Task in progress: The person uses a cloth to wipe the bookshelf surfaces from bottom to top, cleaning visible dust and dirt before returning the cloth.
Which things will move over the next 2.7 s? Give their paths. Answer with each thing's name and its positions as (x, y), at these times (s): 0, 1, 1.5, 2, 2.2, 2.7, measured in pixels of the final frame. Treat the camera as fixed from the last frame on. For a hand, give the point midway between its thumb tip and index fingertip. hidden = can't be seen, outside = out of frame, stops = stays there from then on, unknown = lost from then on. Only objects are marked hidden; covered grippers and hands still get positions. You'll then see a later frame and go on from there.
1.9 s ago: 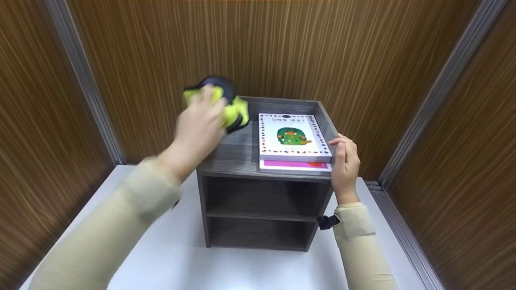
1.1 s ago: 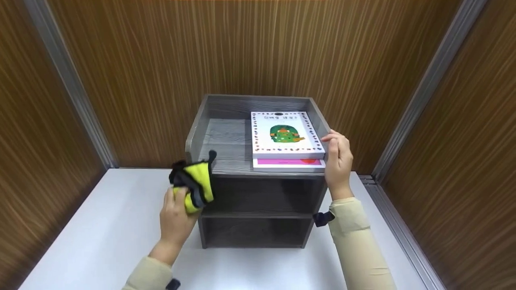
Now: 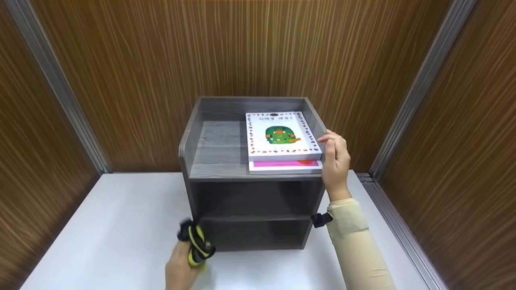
yellow and dark gray cloth: (196, 242) (274, 220) (310, 204) (335, 154) (329, 155) (319, 158)
left hand: (202, 240) (278, 223) (323, 201) (348, 157) (344, 162) (282, 155)

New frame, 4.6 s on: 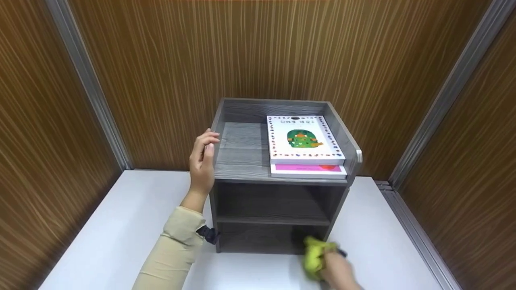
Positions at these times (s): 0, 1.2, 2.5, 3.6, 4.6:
yellow and dark gray cloth: (318, 257) (239, 253) (301, 267) (236, 178) (282, 193)
right hand: (323, 259) (228, 259) (316, 267) (226, 173) (284, 187)

